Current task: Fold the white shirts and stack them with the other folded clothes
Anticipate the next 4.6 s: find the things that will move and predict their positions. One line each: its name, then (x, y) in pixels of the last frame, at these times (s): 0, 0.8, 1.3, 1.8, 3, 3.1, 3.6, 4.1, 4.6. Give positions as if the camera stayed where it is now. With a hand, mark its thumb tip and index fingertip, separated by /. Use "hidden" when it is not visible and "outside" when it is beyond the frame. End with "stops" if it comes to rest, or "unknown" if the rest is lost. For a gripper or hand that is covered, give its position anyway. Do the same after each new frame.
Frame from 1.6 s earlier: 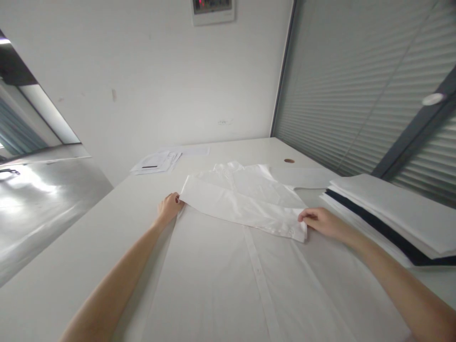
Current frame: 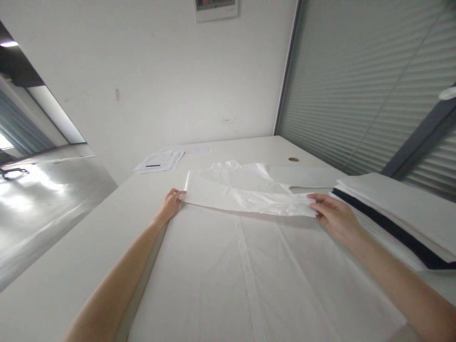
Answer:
white long-sleeved shirt: (244, 242) (243, 245) (240, 242) (240, 239) (240, 238) (241, 237) (239, 230) stops
left hand: (177, 200)/(186, 193) (179, 200)/(184, 199) (187, 186)/(184, 188) (188, 181)/(187, 178) (203, 192)/(203, 185) (203, 189)/(202, 183) (200, 174)/(196, 168) (194, 175)/(190, 175) (192, 171)/(190, 168)
right hand: (308, 203)/(306, 198) (294, 228)/(298, 224) (295, 227)/(296, 226) (298, 229)/(301, 232) (294, 241)/(301, 241) (295, 240)/(301, 241) (296, 240)/(303, 243) (301, 245)/(308, 248) (295, 236)/(303, 244)

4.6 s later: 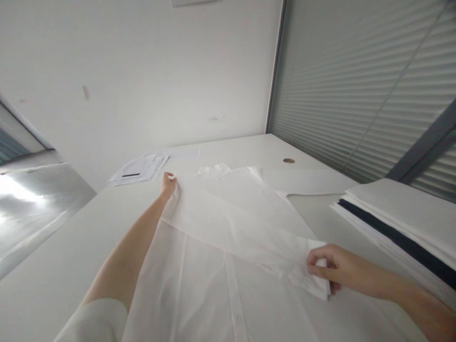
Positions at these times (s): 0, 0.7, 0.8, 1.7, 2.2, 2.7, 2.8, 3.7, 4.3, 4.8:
left hand: (175, 180)/(174, 177) (192, 187)/(187, 182) (193, 188)/(190, 183) (199, 189)/(199, 188) (193, 189)/(186, 182) (194, 189)/(187, 183) (194, 190)/(187, 183) (261, 250)/(269, 225) (249, 231)/(248, 232) (232, 225)/(237, 230)
right hand: (302, 272)/(311, 277) (302, 260)/(315, 271) (301, 259)/(316, 272) (305, 253)/(315, 266) (306, 260)/(321, 270) unknown

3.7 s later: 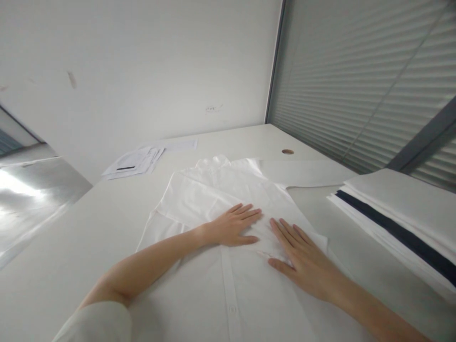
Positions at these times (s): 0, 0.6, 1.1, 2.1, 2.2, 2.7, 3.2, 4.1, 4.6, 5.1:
left hand: (257, 241)/(265, 217) (244, 223)/(243, 224) (227, 217)/(232, 222) (221, 213)/(225, 216) (216, 213)/(224, 214) (213, 213)/(215, 213) (246, 232)/(258, 211) (220, 191)/(224, 188) (185, 180)/(177, 170) (184, 183)/(179, 175)
right hand: (270, 258)/(268, 222) (287, 240)/(288, 249) (285, 241)/(287, 248) (285, 241)/(289, 249) (285, 241)/(289, 249) (286, 240)/(289, 250) (275, 251)/(268, 223) (278, 270)/(265, 235) stops

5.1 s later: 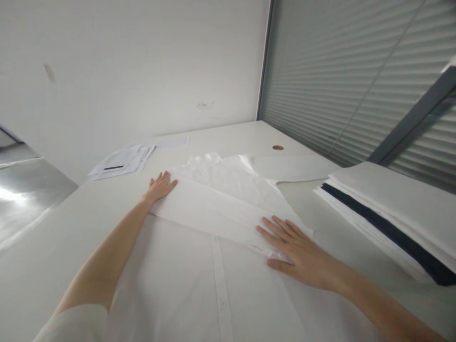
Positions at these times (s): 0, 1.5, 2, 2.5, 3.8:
white long-sleeved shirt: (218, 242) (227, 240) (216, 239) (215, 241) (211, 244)
left hand: (176, 181)/(170, 173) (171, 215)/(171, 200) (162, 215)/(164, 202) (161, 216)/(163, 203) (201, 181)/(198, 174)
right hand: (268, 262)/(257, 229) (290, 165)/(293, 167) (305, 162)/(313, 162) (303, 153)/(301, 151) (247, 252)/(238, 241)

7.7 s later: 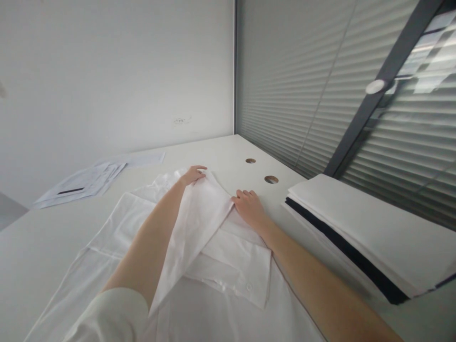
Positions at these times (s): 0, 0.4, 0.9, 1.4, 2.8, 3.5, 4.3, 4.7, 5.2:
white long-sleeved shirt: (182, 261) (183, 261) (181, 263) (180, 265) (177, 290) (176, 292) (167, 301) (168, 302) (167, 306)
right hand: (236, 201)/(234, 203) (232, 204)/(236, 206) (227, 205)/(229, 201) (222, 211)/(226, 198) (224, 211)/(225, 198) (225, 209)/(226, 198) (251, 293)/(257, 284) (260, 287)/(261, 294) (251, 296)/(263, 298)

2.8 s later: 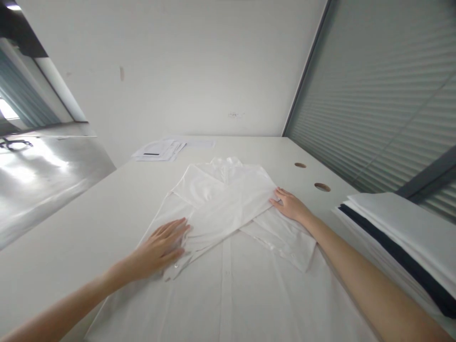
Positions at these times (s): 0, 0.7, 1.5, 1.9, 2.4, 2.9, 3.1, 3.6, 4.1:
left hand: (182, 249)/(190, 228) (164, 227)/(157, 231) (174, 224)/(177, 217) (183, 223)/(193, 218) (184, 217)/(188, 212) (219, 191)/(216, 189) (228, 187)/(223, 189) (224, 200)/(224, 192) (190, 250)/(198, 223)
right hand: (270, 200)/(271, 190) (271, 199)/(272, 191) (295, 261)/(300, 258) (303, 261)/(302, 267) (295, 263)/(304, 269) (293, 257)/(298, 266) (293, 258)/(296, 264) (291, 252)/(298, 260) (256, 180)/(259, 174)

